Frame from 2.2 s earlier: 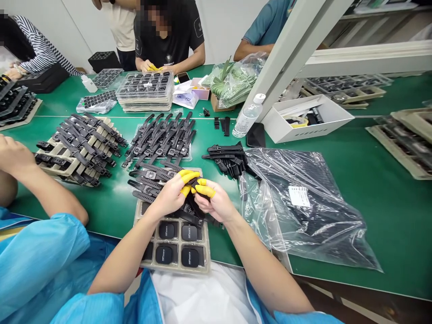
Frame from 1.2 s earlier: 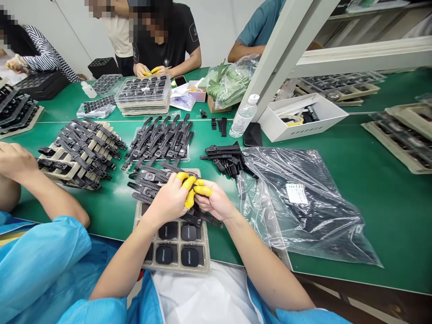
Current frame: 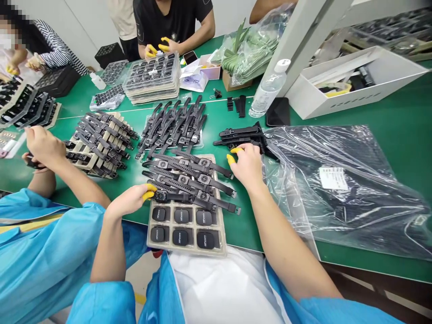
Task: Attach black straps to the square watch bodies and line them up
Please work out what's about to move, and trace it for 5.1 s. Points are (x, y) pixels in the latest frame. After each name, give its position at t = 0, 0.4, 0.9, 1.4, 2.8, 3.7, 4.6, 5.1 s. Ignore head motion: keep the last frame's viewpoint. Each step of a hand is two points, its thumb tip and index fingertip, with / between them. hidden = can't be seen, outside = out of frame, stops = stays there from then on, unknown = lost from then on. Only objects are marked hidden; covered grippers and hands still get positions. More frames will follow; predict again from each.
square black watch body: (205, 217) (205, 217) (205, 217) (210, 215) (203, 168) (207, 167) (201, 166) (163, 154)
pair of black watch straps: hidden hidden (241, 163) (246, 159) (216, 181) (217, 177) (218, 174) (192, 167)
left hand: (151, 193)/(155, 195) (152, 190)/(151, 191) (202, 227)/(203, 225) (201, 219)/(202, 222) (196, 171)/(213, 160) (201, 171)/(213, 156) (207, 171)/(207, 158) (170, 147)/(164, 151)
right hand: (230, 156)/(229, 153) (234, 154)/(234, 151) (242, 169)/(239, 166) (247, 160)/(240, 153) (206, 175)/(205, 178) (212, 166)/(213, 172) (212, 164)/(212, 170) (206, 172)/(208, 183)

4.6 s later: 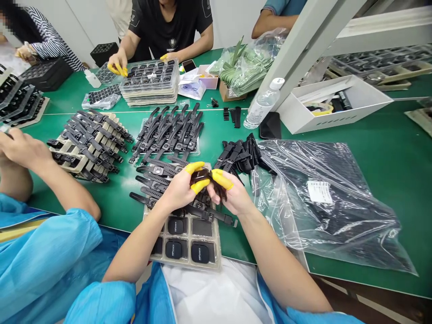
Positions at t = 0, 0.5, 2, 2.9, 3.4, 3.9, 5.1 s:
square black watch body: (200, 176) (161, 161) (206, 178) (193, 178) (201, 231) (201, 227) (201, 227)
square black watch body: (178, 225) (178, 225) (178, 225) (178, 225) (178, 226) (179, 226) (173, 204)
pair of black watch straps: (216, 184) (191, 176) (210, 191) (203, 186) (218, 237) (221, 237) (221, 237)
left hand: (205, 181)/(206, 167) (169, 154)/(162, 157) (202, 185)/(215, 169) (181, 180)/(189, 168) (179, 221)/(185, 225) (176, 231)/(176, 232) (173, 210)/(175, 208)
right hand: (212, 174)/(210, 180) (204, 182)/(206, 193) (210, 179)/(210, 182) (206, 189)/(206, 185) (231, 240)/(226, 237) (238, 209)/(236, 206) (232, 160)/(234, 152)

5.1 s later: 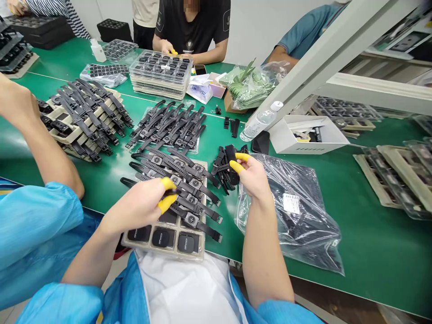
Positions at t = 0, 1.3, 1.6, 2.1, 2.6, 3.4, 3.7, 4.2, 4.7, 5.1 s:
square black watch body: (170, 192) (209, 168) (209, 169) (209, 168) (207, 167) (198, 155) (186, 144) (207, 169) (209, 170) (212, 169)
pair of black watch straps: (232, 160) (221, 176) (220, 176) (218, 178) (218, 177) (222, 170) (213, 167) (213, 188) (212, 191) (215, 188)
left hand: (171, 196)/(173, 195) (205, 173)/(217, 161) (203, 173)/(213, 165) (203, 171)/(215, 165) (206, 171)/(212, 160) (205, 158)/(202, 152) (194, 146)/(192, 140) (197, 173)/(218, 163) (194, 173)/(215, 164) (202, 173)/(219, 162)
right hand: (229, 162)/(232, 156) (216, 170)/(216, 176) (215, 170)/(215, 177) (216, 169)/(214, 177) (214, 170)/(213, 176) (219, 168)/(216, 172) (235, 169)/(224, 174) (209, 176)/(205, 182) (209, 173)/(209, 179) (214, 169)/(211, 174)

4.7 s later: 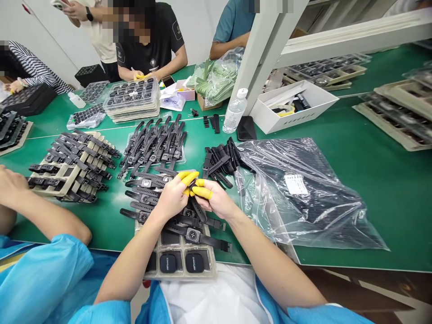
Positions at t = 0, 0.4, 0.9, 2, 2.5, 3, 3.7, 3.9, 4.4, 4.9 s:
square black watch body: (192, 184) (193, 183) (193, 184) (166, 204) (171, 239) stops
square black watch body: hidden hidden hidden (146, 242) (145, 240) (144, 239) (142, 224) (175, 185) (186, 190) (188, 190)
pair of black watch straps: (198, 206) (200, 202) (196, 202) (181, 207) (184, 242) (189, 244) stops
pair of black watch straps: hidden hidden hidden hidden hidden (236, 161) (237, 175) (203, 198) (198, 192) (197, 194)
left hand: (182, 189)/(198, 174) (188, 188)/(199, 173) (192, 190)/(199, 178) (141, 203)/(149, 200) (149, 229)/(156, 231) (133, 252)/(141, 244) (141, 232)/(147, 219) (175, 195)/(178, 178) (180, 194)/(194, 181) (184, 197)/(194, 179)
right hand: (191, 188)/(196, 193) (194, 183)/(197, 186) (192, 185)/(197, 189) (191, 205)/(195, 212) (197, 248)/(200, 247) (229, 163)/(235, 156) (242, 158)/(230, 163) (199, 187)/(196, 192) (190, 196)/(190, 201) (192, 192)/(194, 196)

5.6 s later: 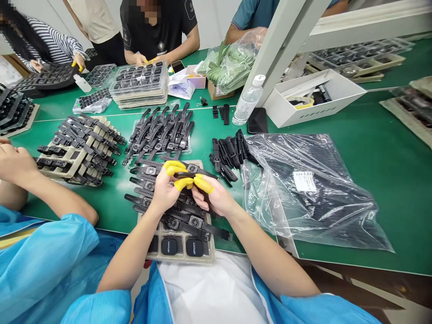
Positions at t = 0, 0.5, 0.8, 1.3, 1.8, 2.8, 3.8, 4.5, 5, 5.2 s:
square black watch body: (184, 176) (190, 173) (190, 180) (192, 180) (188, 182) (148, 223) (147, 221) hidden hidden hidden
square black watch body: (196, 248) (196, 248) (196, 248) (196, 248) (196, 248) (196, 248) (195, 246) (185, 180) (188, 183) (188, 183)
pair of black watch straps: (200, 183) (199, 190) (194, 199) (194, 198) (194, 194) (160, 229) (166, 228) stops
pair of black watch straps: hidden hidden hidden hidden hidden hidden (221, 155) (211, 178) (202, 182) (202, 182)
left hand: (190, 178)/(185, 174) (186, 175)/(190, 164) (185, 181)/(198, 170) (188, 186)/(198, 171) (190, 189)/(198, 171) (127, 219)/(137, 220) (192, 262)/(187, 261) (183, 186)/(189, 178) (180, 187)/(197, 170) (183, 184)/(196, 171)
right hand: (194, 178)/(193, 186) (192, 182)/(193, 185) (191, 183)/(194, 187) (193, 180)/(197, 185) (194, 181)/(195, 185) (172, 234)/(175, 235) (216, 159)/(213, 157) (213, 166)/(203, 178) (190, 187)/(190, 191) (190, 186)/(191, 189)

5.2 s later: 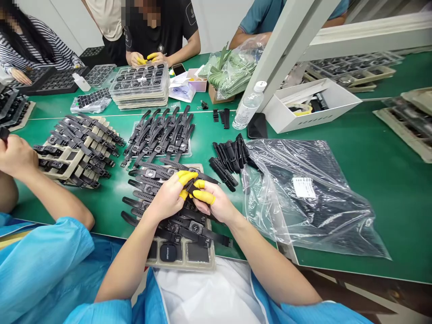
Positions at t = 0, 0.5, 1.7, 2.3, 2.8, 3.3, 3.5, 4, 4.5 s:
square black watch body: (190, 187) (191, 186) (193, 182) (148, 163) (194, 187) (194, 186) (195, 186) (193, 184) (176, 200)
pair of black watch straps: (204, 187) (205, 187) (202, 191) (179, 189) (198, 201) (198, 201) (199, 201) (202, 201) (190, 195)
left hand: (184, 189)/(198, 176) (185, 189)/(197, 175) (190, 190)/(196, 173) (156, 161)/(154, 157) (187, 189)/(202, 177) (189, 188)/(202, 176) (192, 192)/(203, 176) (193, 193)/(202, 173) (143, 202)/(153, 199)
right hand: (192, 191)/(193, 194) (194, 190)/(195, 192) (197, 183)/(199, 188) (193, 187)/(196, 190) (195, 189)/(195, 193) (197, 187)/(195, 189) (197, 186)/(198, 189) (197, 186)/(197, 189) (200, 174)/(199, 176)

